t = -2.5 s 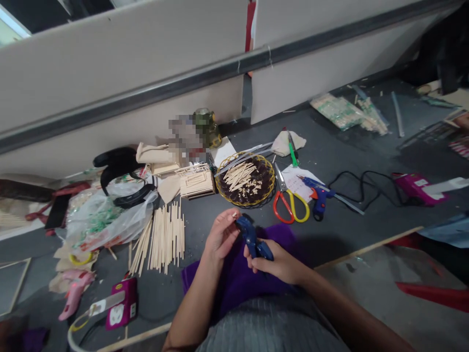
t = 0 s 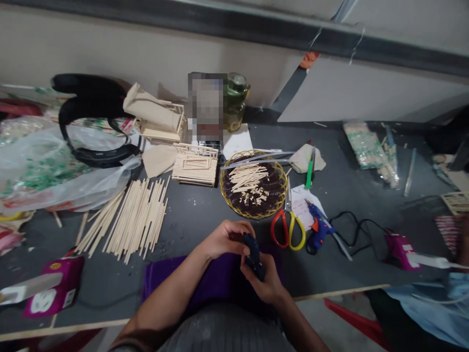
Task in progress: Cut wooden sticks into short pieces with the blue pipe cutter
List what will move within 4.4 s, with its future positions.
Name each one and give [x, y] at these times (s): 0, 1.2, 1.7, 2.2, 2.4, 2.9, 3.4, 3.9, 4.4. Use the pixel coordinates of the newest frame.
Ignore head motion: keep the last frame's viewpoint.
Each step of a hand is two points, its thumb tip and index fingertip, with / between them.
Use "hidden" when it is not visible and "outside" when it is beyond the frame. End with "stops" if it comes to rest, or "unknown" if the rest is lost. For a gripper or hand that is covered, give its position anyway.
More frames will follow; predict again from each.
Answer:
blue pipe cutter: [253, 254] [258, 252] [233, 264] [237, 264] stops
left hand: [251, 253]/[254, 247] [226, 209]/[243, 209] [212, 180]/[242, 185] [255, 178]/[271, 178] [243, 185]/[244, 183] [241, 188]/[243, 185] [241, 189]/[241, 183] [235, 178]/[234, 179] [236, 182]/[234, 183]
right hand: [240, 264]/[244, 270] [247, 268]/[241, 263] [225, 276]/[235, 245] [278, 245]/[271, 234] [294, 211]/[287, 206] [276, 188]/[267, 187] [267, 175]/[263, 178] [263, 176]/[258, 175] [268, 176]/[263, 175]

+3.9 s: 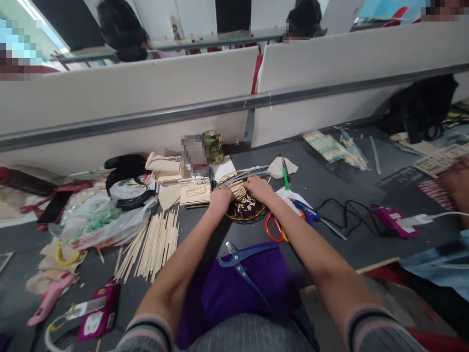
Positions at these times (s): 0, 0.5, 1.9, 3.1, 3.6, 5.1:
left hand: [226, 193]/[227, 195] [226, 196]/[227, 197] [239, 196]/[239, 199] [235, 199]/[234, 200] [233, 197]/[232, 198] [232, 196]/[233, 199]
right hand: [248, 187]/[245, 188] [250, 186]/[248, 186] [256, 184]/[255, 184] [252, 201]/[242, 200] [253, 202]/[245, 205] [259, 198]/[251, 200]

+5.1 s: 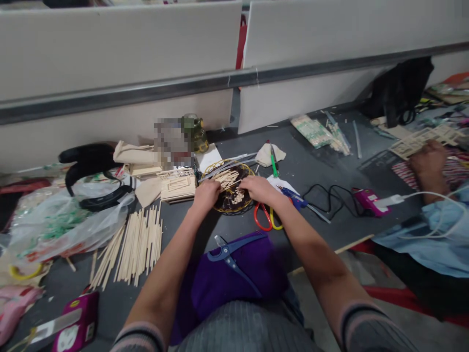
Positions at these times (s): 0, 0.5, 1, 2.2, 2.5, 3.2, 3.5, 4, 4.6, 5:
bunch of translucent glue sticks: [230, 163] [230, 163] [230, 163] [230, 163] [231, 164] [239, 136] [256, 135] [236, 144] [223, 157] [236, 162]
left hand: [218, 189]/[219, 191] [222, 194]/[223, 195] [223, 192]/[224, 194] [211, 192]/[213, 195] [214, 186]/[216, 191] [205, 201]/[208, 201] [203, 202]/[207, 202] [204, 204]/[208, 204] stops
right hand: [247, 189]/[239, 191] [247, 188]/[238, 188] [244, 192]/[237, 194] [242, 180]/[240, 182] [235, 170]/[232, 167] [234, 141]/[231, 141] [245, 141]/[242, 144] [230, 164]/[229, 162] [236, 165]/[236, 165] [235, 169]/[236, 166]

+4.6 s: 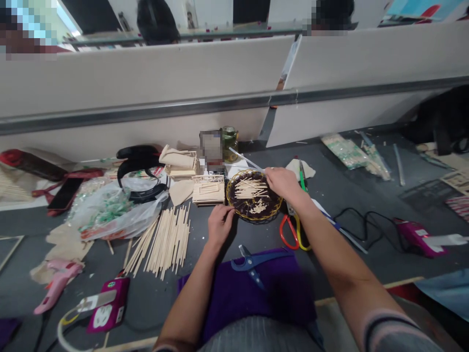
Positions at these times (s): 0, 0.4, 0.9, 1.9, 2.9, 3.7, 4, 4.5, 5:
blue pipe cutter: [253, 265] [253, 265] [253, 265] [253, 265] [253, 265] [254, 265] [254, 267] [263, 265] [258, 252]
bunch of translucent glue sticks: [255, 166] [266, 173] [268, 173] [269, 179] stops
short thin wooden stick: hidden hidden hidden hidden hidden [233, 225] [231, 227] [222, 227] [221, 227]
left hand: [233, 210]/[236, 210] [236, 211]/[239, 211] [236, 211]/[239, 211] [230, 210]/[234, 208] [230, 213]/[234, 208] [240, 221]/[238, 219] [236, 225]/[233, 222] [225, 223]/[223, 224] [224, 227]/[225, 225]
right hand: [268, 175]/[267, 175] [265, 179]/[265, 176] [264, 181]/[264, 175] [256, 183]/[257, 184] [255, 193]/[256, 194] [263, 257]/[260, 252] [267, 299]/[259, 256] [273, 281]/[259, 251] [265, 277]/[254, 240]

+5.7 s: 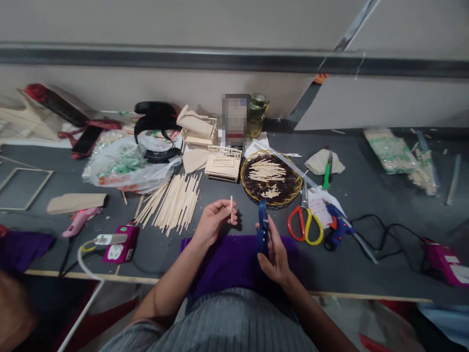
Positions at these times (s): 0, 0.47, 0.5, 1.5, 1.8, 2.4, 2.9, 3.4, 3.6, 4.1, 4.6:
blue pipe cutter: [263, 230] [271, 240] [271, 241] [293, 237] [292, 232] [265, 210] [264, 226] [259, 225] [260, 222] stops
short thin wooden stick: [232, 207] [245, 213] [253, 223] [258, 219] [250, 218] [248, 217] hidden hidden hidden hidden hidden
left hand: [236, 207]/[235, 205] [249, 218]/[245, 219] [254, 224]/[250, 224] [263, 223]/[261, 222] [255, 217]/[253, 214] [253, 214]/[251, 211] [254, 215]/[251, 216] [255, 215]/[255, 218] [256, 212]/[258, 216] [258, 208]/[261, 212] [262, 207]/[264, 212]

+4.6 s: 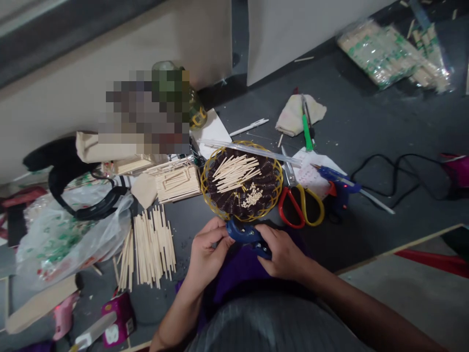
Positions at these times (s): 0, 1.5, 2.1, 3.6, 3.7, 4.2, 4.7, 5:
blue pipe cutter: [249, 238] [248, 229] [248, 227] [247, 241] [247, 241] [245, 239] [246, 233] [245, 227]
left hand: [237, 235]/[241, 239] [235, 225]/[237, 233] [235, 225]/[238, 231] [238, 252]/[240, 249] [237, 252]/[240, 253] [235, 248]/[239, 256] [239, 237]/[240, 242] [238, 227]/[235, 234]
right hand: [261, 250]/[250, 234] [258, 240]/[252, 235] [257, 238]/[252, 233] [260, 259]/[248, 232] [261, 260]/[248, 232] [261, 258]/[249, 231] [255, 247]/[249, 235] [253, 240]/[250, 232]

